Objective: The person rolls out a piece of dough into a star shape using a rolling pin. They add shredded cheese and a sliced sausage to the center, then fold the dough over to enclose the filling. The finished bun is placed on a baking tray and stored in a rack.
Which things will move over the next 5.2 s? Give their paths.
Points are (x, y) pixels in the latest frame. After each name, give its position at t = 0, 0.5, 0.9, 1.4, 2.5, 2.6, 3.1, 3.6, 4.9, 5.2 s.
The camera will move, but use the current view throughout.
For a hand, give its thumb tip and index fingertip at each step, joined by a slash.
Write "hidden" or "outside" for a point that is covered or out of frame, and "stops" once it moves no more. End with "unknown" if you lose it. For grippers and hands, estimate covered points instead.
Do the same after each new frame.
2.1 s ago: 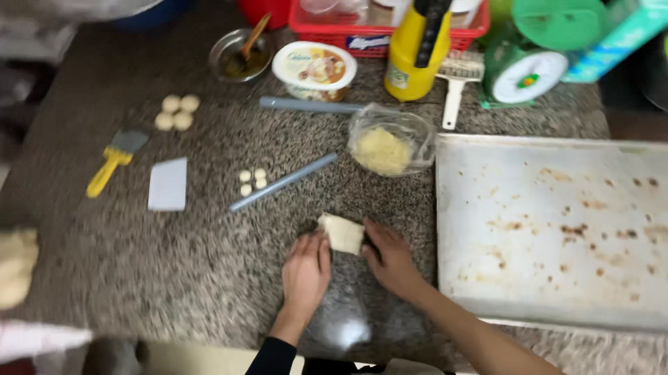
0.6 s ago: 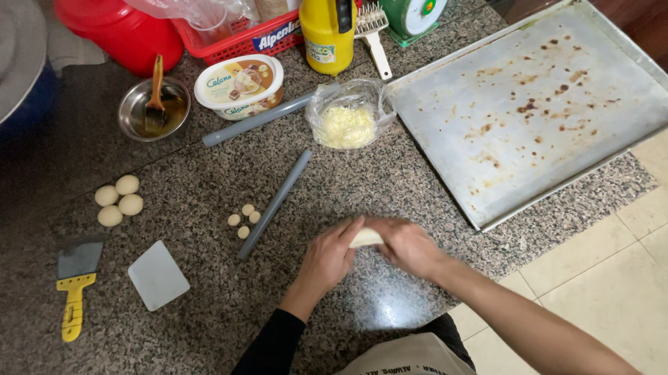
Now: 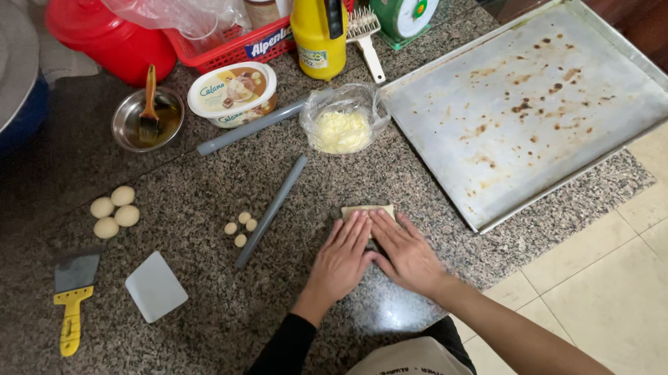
oval Celano ice cream tub: (236, 103) (236, 103) (236, 103) (236, 103) (236, 103) (230, 104) (242, 97) (257, 98) (242, 130) (238, 127)
oval Celano tub lid: (232, 89) (232, 89) (232, 89) (232, 89) (232, 89) (224, 91) (236, 85) (251, 87) (238, 122) (234, 120)
left hand: (370, 250)/(363, 217) (341, 208)/(341, 191) (353, 237)/(349, 201) (361, 251)/(363, 220) (242, 80)/(238, 73) (242, 82)/(238, 77) (185, 90)/(178, 77) (228, 115)/(226, 113) (216, 125)/(209, 110) (206, 144)/(208, 126)
right hand: (373, 255)/(372, 218) (396, 212)/(391, 195) (385, 241)/(381, 205) (384, 258)/(369, 225) (268, 82)/(263, 85) (260, 75)/(255, 76) (250, 55)/(271, 48) (258, 101)/(261, 83) (255, 102)/(272, 88) (253, 101)/(267, 94)

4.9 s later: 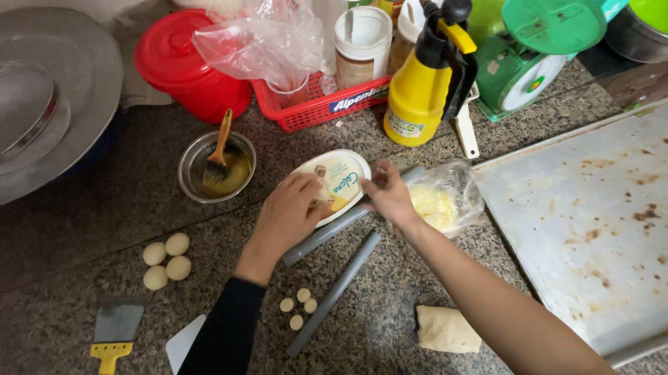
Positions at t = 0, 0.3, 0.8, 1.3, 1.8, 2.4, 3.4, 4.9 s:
folded rectangular dough bun: (448, 329) (448, 329) (448, 329) (448, 329) (435, 343) (375, 292) (333, 191) (427, 251)
oval Celano tub lid: (328, 186) (325, 185) (266, 165) (264, 243) (272, 243) stops
left hand: (324, 207)/(317, 188) (311, 227)/(315, 206) (248, 208)/(238, 190) (239, 273)/(209, 262) (377, 320)/(359, 289) (382, 329)/(372, 290) (346, 202)/(344, 171) (404, 252)/(427, 227)
right hand: (362, 180)/(376, 162) (360, 179)/(371, 168) (366, 196)/(373, 181) (425, 281)/(423, 275) outside/(446, 357) (392, 295)/(377, 284) (402, 219)/(390, 212) (498, 238)/(457, 216)

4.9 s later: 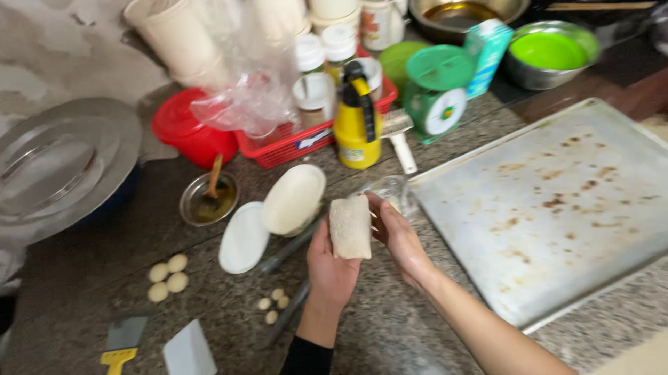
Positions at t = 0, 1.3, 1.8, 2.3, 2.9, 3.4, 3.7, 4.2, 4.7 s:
folded rectangular dough bun: (351, 227) (561, 219) (550, 221) (550, 221) (550, 221) (593, 232) outside hidden hidden
large stained metal baking tray: (548, 206) (548, 206) (548, 206) (548, 206) (529, 235) (557, 246) outside hidden hidden
left hand: (322, 223)/(341, 204) (554, 216)/(553, 215) (529, 212)/(514, 208) (491, 219)/(484, 210) (440, 249)/(426, 254) (481, 266)/(476, 253) (586, 303)/(580, 285) outside unknown
right hand: (385, 202)/(364, 195) (578, 193)/(558, 204) (568, 189)/(552, 195) (605, 168)/(582, 173) outside (654, 333)/(643, 325) outside unknown

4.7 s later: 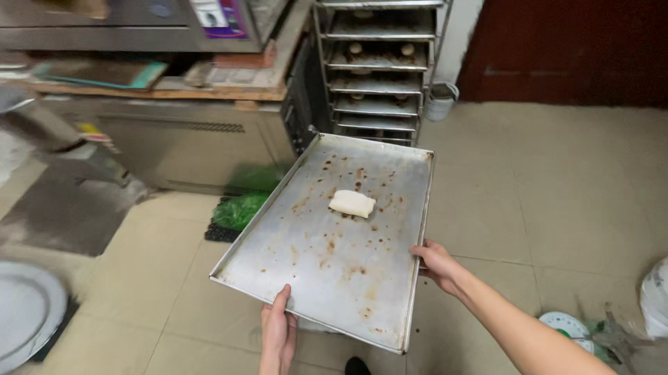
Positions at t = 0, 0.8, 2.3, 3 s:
folded rectangular dough bun: (352, 204) (357, 124) hidden hidden
large stained metal baking tray: (339, 229) (347, 138) hidden hidden
left hand: (285, 290)/(286, 279) (318, 171)/(314, 173) (273, 128)/(268, 117) outside
right hand: (410, 248)/(406, 246) (403, 144)/(397, 144) (299, 89)/(296, 93) outside

